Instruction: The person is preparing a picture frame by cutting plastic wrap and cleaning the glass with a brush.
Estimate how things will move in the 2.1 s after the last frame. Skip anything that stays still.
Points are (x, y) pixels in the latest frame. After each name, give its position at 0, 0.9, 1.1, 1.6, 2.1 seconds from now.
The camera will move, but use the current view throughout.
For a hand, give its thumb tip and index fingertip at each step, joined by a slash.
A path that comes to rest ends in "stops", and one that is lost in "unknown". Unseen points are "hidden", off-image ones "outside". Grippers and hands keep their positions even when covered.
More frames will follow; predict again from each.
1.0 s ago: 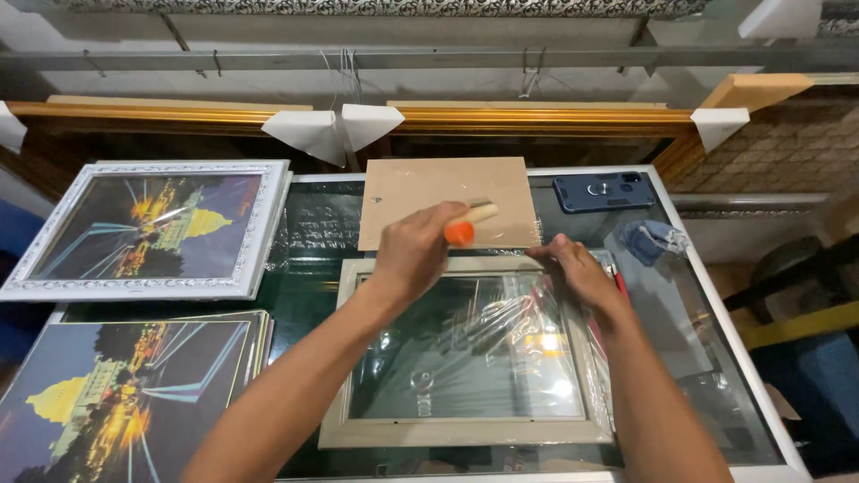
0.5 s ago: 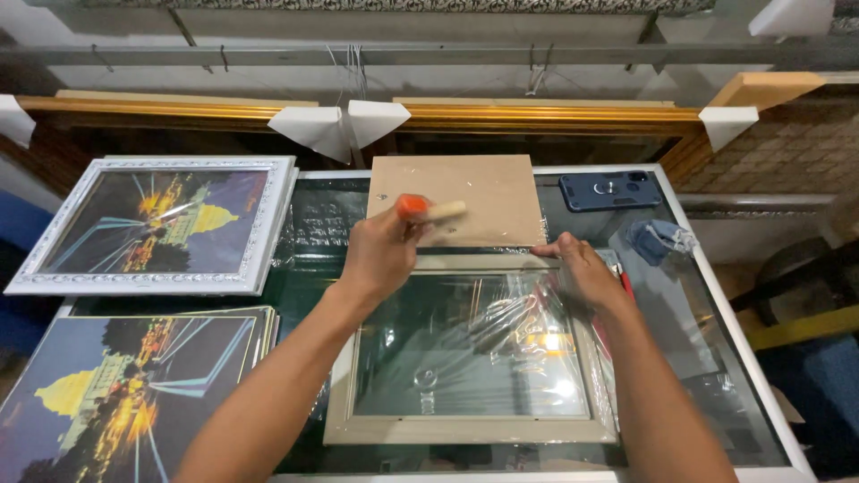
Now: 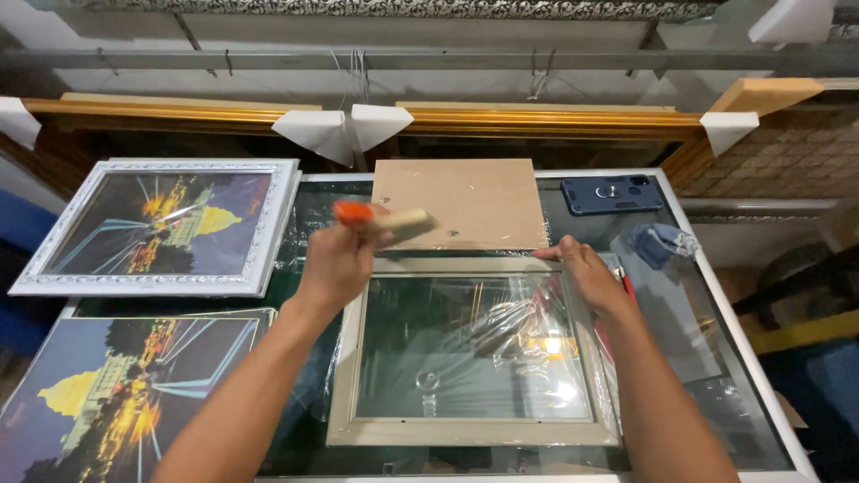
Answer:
wide paintbrush with orange-tipped handle: (380, 223) (412, 319) (486, 318) (474, 288) (603, 270)
cream picture frame with glass and plastic wrap: (471, 349) (474, 353) (473, 354) (480, 351) (488, 353)
left hand: (382, 235)/(387, 217) (409, 322)/(406, 303) (475, 324)/(465, 298) (374, 299)/(361, 277) (373, 299)/(359, 273)
right hand: (565, 235)/(537, 257) (532, 275)/(535, 242) (492, 346)/(472, 287) (462, 275)/(455, 256) (575, 271)/(577, 253)

